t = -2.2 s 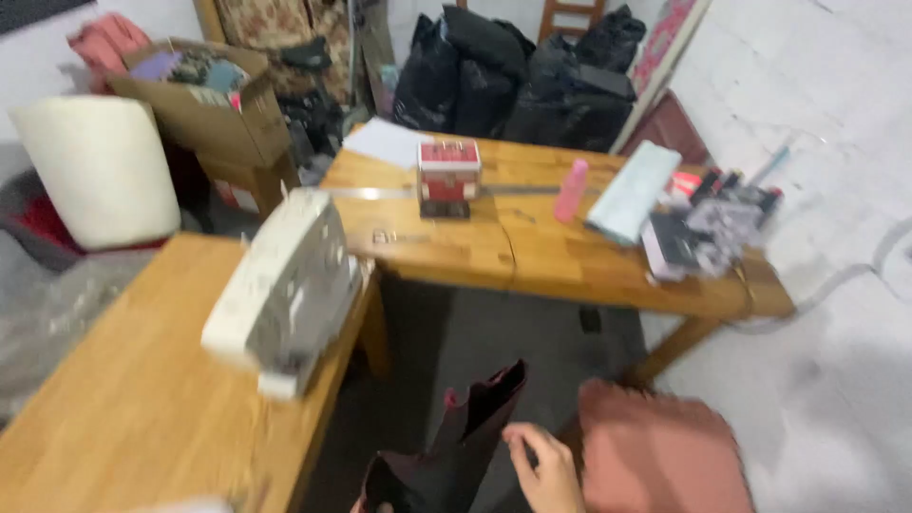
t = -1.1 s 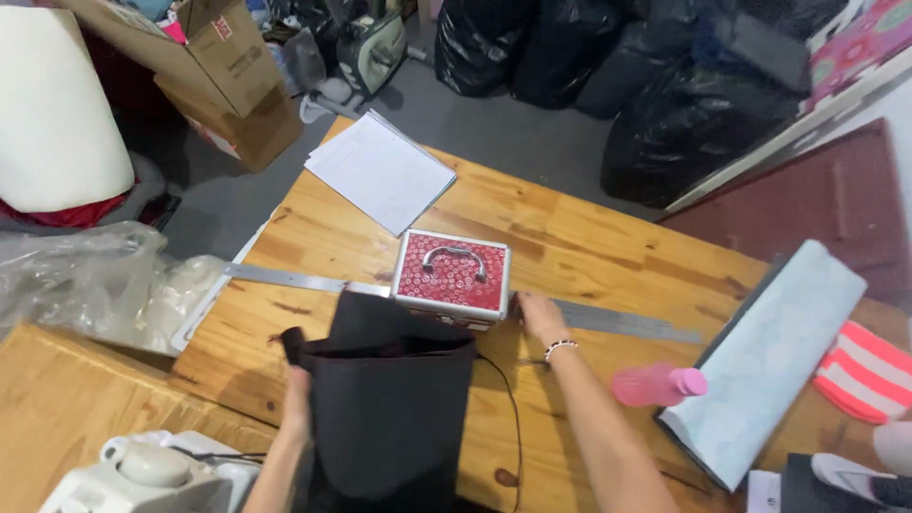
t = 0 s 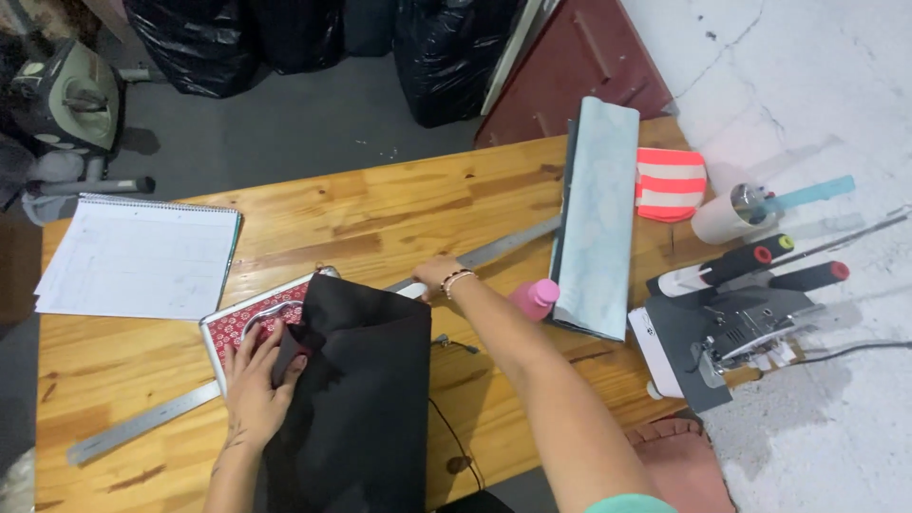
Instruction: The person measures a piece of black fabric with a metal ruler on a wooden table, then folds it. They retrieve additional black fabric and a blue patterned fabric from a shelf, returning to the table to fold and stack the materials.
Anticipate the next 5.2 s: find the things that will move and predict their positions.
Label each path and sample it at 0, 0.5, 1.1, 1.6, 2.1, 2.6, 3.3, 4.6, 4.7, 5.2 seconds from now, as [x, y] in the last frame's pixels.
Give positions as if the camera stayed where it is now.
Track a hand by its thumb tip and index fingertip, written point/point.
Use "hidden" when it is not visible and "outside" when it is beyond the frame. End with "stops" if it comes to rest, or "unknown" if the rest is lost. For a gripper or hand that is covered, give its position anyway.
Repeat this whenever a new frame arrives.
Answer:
black fabric piece with red-marked edge: [353, 399] [353, 403] [352, 401] [345, 407] outside outside outside outside outside outside
long metal ruler: [406, 291] [404, 283] [567, 159] [684, 88] [294, 236] outside outside outside stops
left hand: [302, 358]/[295, 343] [300, 359]/[290, 333] [297, 357]/[287, 330] [297, 353]/[279, 320] outside outside outside outside outside outside
right hand: [424, 299]/[425, 288] [404, 266]/[416, 272] [586, 134]/[567, 132] [752, 15]/outside [511, 111]/[464, 50] outside outside outside outside unknown

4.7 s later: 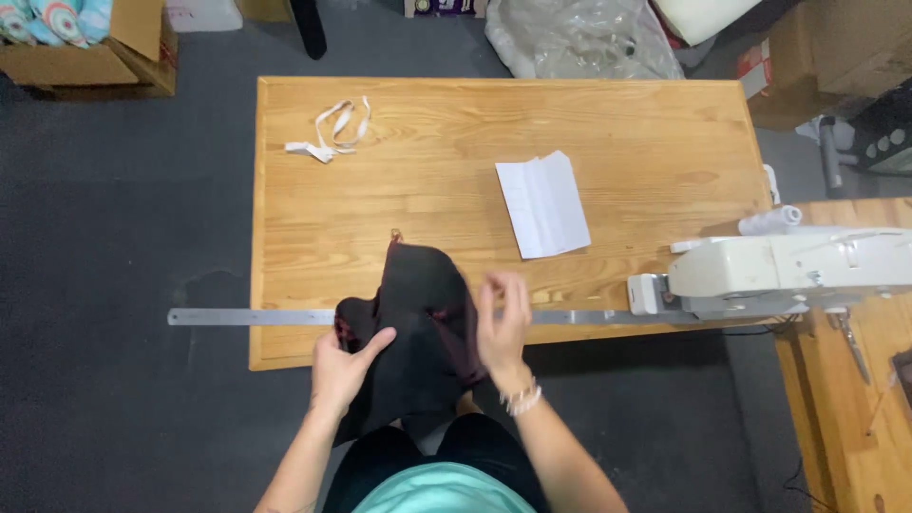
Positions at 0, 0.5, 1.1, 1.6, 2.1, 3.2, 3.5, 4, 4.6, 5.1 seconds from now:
black fabric piece with red-marked edge: [413, 339] [404, 370] [414, 454] [400, 493] outside [389, 387] [381, 374] [479, 362] [485, 339] [514, 334]
left hand: [395, 332]/[377, 333] [387, 324]/[409, 336] [354, 364]/[357, 364] [296, 453]/[294, 484] outside [335, 350]/[342, 329] [325, 330]/[336, 325] [334, 324]/[337, 337] [344, 323]/[334, 327] [363, 320]/[348, 327]
right hand: [488, 286]/[484, 280] [386, 360]/[445, 302] [571, 465]/[576, 445] outside [460, 448]/[445, 441] [468, 338]/[480, 321] [455, 338]/[459, 329] [647, 369]/[652, 367] [645, 325]/[654, 328] [646, 326]/[658, 329]

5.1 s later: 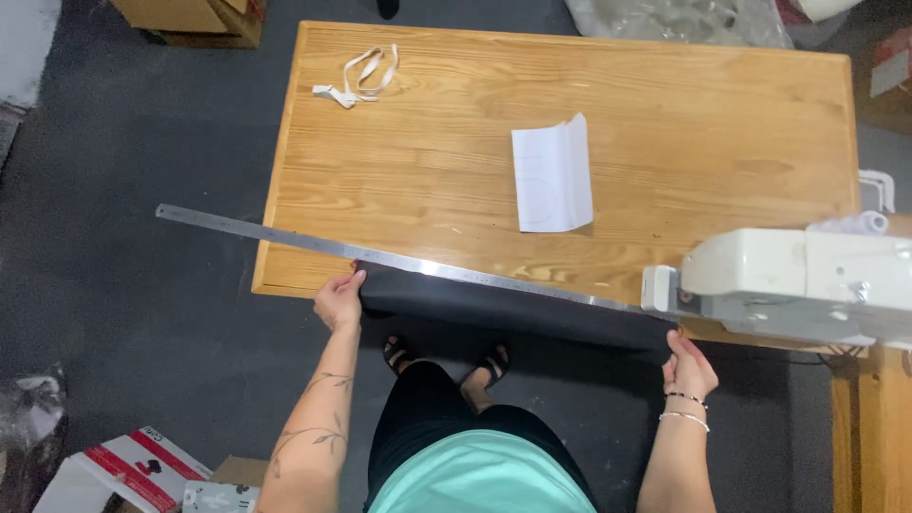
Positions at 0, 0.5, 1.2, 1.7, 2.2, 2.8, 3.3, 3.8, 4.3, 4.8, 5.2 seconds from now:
black fabric piece with red-marked edge: [513, 313] [495, 321] [435, 308] [375, 307] [316, 318] [318, 270] [350, 277] [409, 295] [471, 302] [476, 300] [422, 281]
left hand: [364, 273]/[350, 277] [366, 284]/[343, 276] [338, 238]/[333, 256] unknown
right hand: [664, 332]/[681, 339] [634, 329]/[651, 326] [634, 371]/[623, 344] [669, 368]/[675, 369] [574, 345]/[585, 336] [456, 335]/[465, 316] [592, 345]/[601, 338] [666, 331]/[665, 338] [674, 330]/[680, 340] [688, 334]/[694, 346] [655, 272]/[653, 268]

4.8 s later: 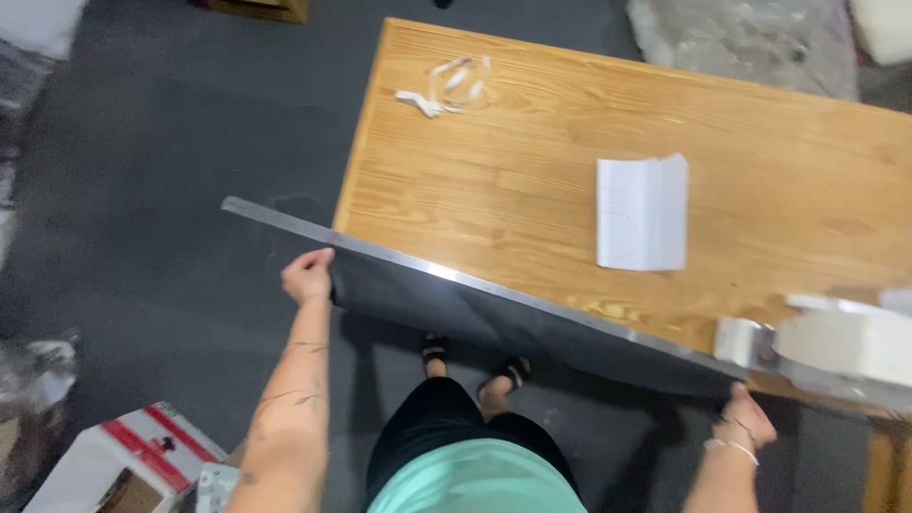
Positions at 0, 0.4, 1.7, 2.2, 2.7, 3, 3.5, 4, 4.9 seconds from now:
black fabric piece with red-marked edge: [527, 328] [491, 314] [579, 266] [422, 229] [296, 200] [469, 216] [520, 234] [453, 264] [461, 254]
left hand: [329, 251]/[322, 252] [387, 243]/[356, 195] outside unknown
right hand: [737, 383]/[741, 395] [752, 341]/[748, 336] [764, 306]/[742, 278] [586, 206]/[648, 176] [505, 149]/[515, 108] [615, 94]/[584, 53] [574, 121]/[556, 87] [587, 228]/[586, 206] [581, 243]/[585, 241]

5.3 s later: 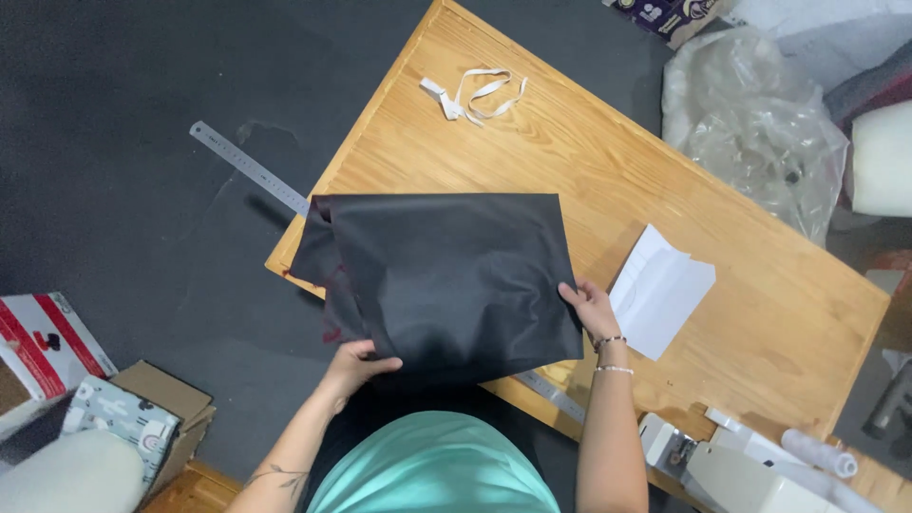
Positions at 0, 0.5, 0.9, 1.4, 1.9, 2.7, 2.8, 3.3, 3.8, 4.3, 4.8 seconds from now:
black fabric piece with red-marked edge: [449, 285] [499, 273] [646, 156] [464, 191] [460, 213] [457, 225] [458, 228] [467, 232] [258, 270] outside outside
left hand: [405, 362]/[398, 347] [385, 348]/[397, 352] [324, 105]/[319, 103] [319, 242]/[313, 237] [356, 338]/[355, 332] [362, 192]/[343, 197] [378, 197]/[361, 205] [377, 220]/[368, 203] outside outside outside
right hand: [555, 284]/[562, 282] [593, 201]/[591, 222] outside/[909, 32] [551, 277]/[558, 273] [541, 300]/[553, 284] [549, 233]/[553, 241] [552, 235]/[554, 240] [582, 229]/[586, 217] [472, 170]/[501, 76] [21, 302]/[17, 258] outside

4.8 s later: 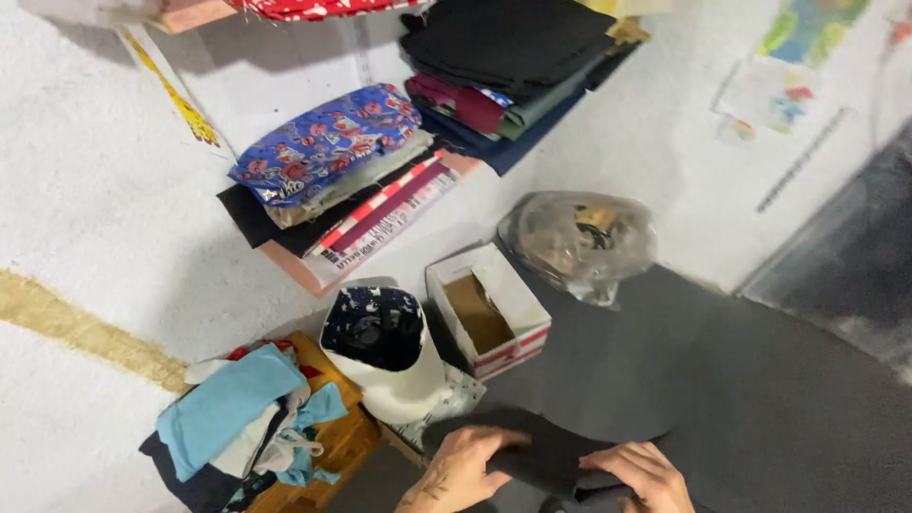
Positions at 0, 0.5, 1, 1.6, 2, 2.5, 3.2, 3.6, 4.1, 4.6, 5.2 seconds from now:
black fabric piece with red-marked edge: [549, 456] [597, 323] [576, 169] [537, 44] [538, 59] [539, 21] outside [549, 8] [529, 12] [534, 10] [511, 20]
stack of black fabric sheets: [506, 40] [506, 40] [506, 40] [506, 40] [506, 40] [506, 40] [518, 65] [549, 103] [531, 48] [544, 69] [514, 58]
left hand: [507, 470]/[530, 439] [578, 298]/[587, 294] [558, 106]/[569, 88] outside outside [583, 57]/[594, 21] outside [584, 64]/[578, 31] [550, 50]/[538, 8] [579, 57]/[547, 29] [546, 57]/[528, 39]
right hand: [607, 491]/[581, 465] [671, 336]/[659, 331] [626, 178]/[623, 164] [591, 11]/[580, 15] [563, 28]/[557, 6] [574, 6]/outside [604, 48]/[590, 37] [589, 67]/[582, 43] outside [587, 29]/[580, 30] [586, 12]/[578, 15]

